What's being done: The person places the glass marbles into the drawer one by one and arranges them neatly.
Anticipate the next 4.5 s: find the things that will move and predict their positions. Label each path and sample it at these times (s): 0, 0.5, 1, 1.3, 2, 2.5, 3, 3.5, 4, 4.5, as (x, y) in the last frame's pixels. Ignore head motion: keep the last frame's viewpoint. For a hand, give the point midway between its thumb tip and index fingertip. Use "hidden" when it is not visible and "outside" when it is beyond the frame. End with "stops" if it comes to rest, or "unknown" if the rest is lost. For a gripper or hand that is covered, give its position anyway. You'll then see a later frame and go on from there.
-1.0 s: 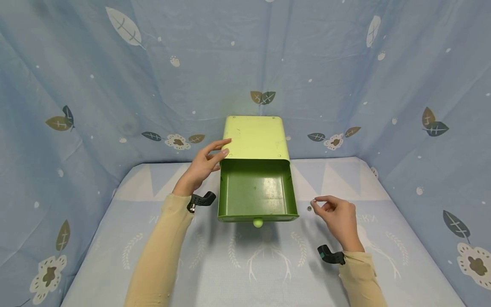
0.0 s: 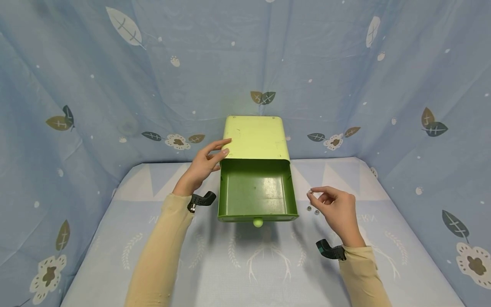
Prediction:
dark amber glass marble: (311, 192) (309, 186) (307, 181) (306, 178) (300, 175) (298, 173) (293, 172) (287, 169) (277, 168) (268, 166)
right hand: (307, 194) (305, 188) (304, 184) (303, 182) (298, 179) (295, 176) (289, 174) (283, 173) (274, 172) (265, 170)

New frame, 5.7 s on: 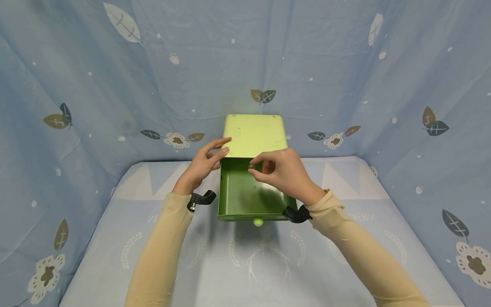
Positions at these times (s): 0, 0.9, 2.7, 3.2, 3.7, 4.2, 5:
dark amber glass marble: (252, 166) (246, 169) (238, 190) (238, 193) (238, 194) (231, 213) hidden
right hand: (248, 170) (243, 173) (237, 193) (236, 195) (236, 196) (238, 192) (254, 160)

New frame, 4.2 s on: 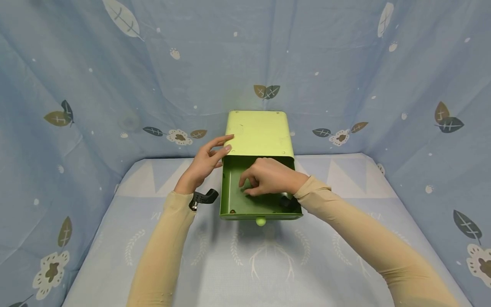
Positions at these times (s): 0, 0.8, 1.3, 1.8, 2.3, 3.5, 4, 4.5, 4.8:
right hand: (241, 191) (256, 158) (273, 144) (285, 136) (299, 138) (312, 156) (314, 165) (319, 175) (321, 183)

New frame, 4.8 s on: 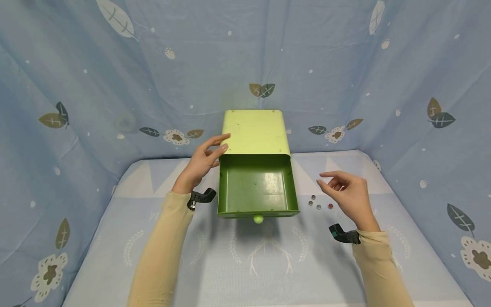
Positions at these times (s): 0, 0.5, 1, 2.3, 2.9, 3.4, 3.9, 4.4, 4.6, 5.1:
pale blue glass marble: (318, 206) (318, 206) hidden (318, 206) (319, 201) (318, 194) (317, 187) (312, 177) (307, 174) (299, 169)
right hand: (317, 180) (316, 192) (315, 200) (317, 207) (318, 202) (316, 196) (314, 189) (308, 180) (305, 178) (296, 172)

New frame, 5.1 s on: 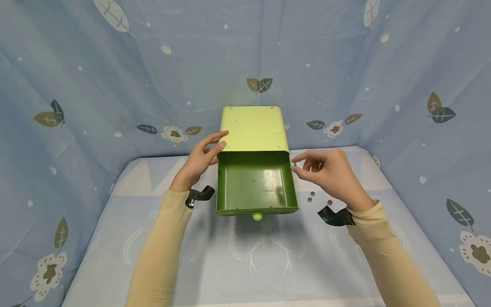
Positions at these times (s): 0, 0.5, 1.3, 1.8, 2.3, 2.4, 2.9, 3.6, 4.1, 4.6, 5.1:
pale blue glass marble: (293, 164) (275, 161) (251, 170) (242, 176) (238, 181) (238, 182) (239, 187) (236, 193) hidden hidden hidden
right hand: (292, 167) (274, 165) (249, 173) (241, 179) (236, 183) (235, 183) (236, 187) (238, 186) (239, 182) (243, 178) (247, 172)

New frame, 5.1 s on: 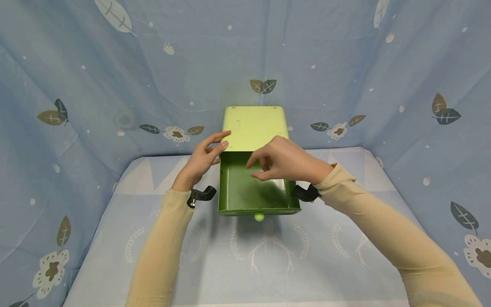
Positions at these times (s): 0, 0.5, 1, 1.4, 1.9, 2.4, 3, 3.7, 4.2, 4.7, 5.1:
right hand: (249, 174) (256, 168) (270, 163) (282, 163) (299, 162) (314, 169) (328, 178) (332, 190) (330, 199) (330, 203) (331, 204)

